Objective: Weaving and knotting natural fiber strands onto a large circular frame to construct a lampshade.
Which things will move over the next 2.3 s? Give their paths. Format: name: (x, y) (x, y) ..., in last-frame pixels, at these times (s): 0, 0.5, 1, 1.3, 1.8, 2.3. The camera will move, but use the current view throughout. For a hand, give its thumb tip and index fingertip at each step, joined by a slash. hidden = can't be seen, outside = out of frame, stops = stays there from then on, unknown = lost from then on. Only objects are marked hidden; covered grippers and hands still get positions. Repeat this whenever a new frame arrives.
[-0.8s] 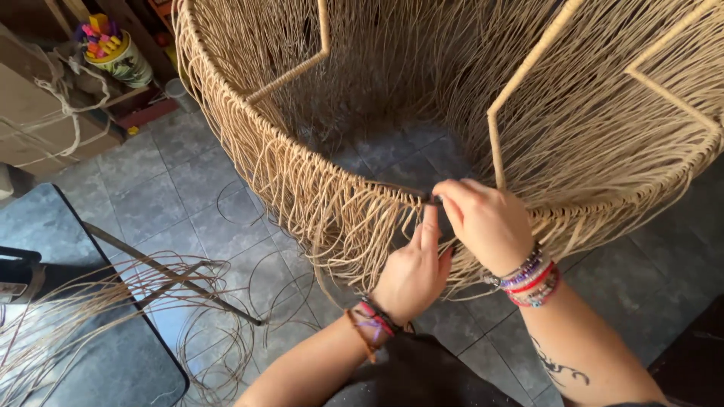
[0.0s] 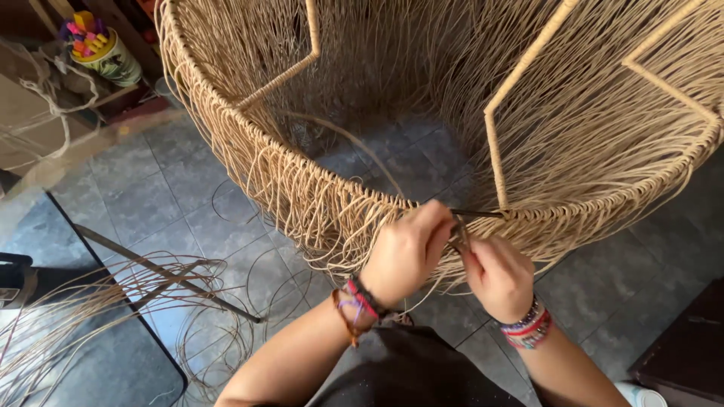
single tan fiber strand: (398, 190) (449, 228) (443, 233) (426, 200) (398, 171) (386, 154)
left hand: (447, 229)/(449, 226) (421, 257)/(425, 248) (419, 216)/(438, 201) (343, 218)/(354, 208) (380, 242)/(399, 219) (417, 233)/(429, 212)
right hand: (461, 246)/(462, 245) (464, 245)/(450, 250) (451, 247)/(438, 248) (442, 249)/(432, 243) (441, 251)/(431, 255) (437, 249)/(430, 256)

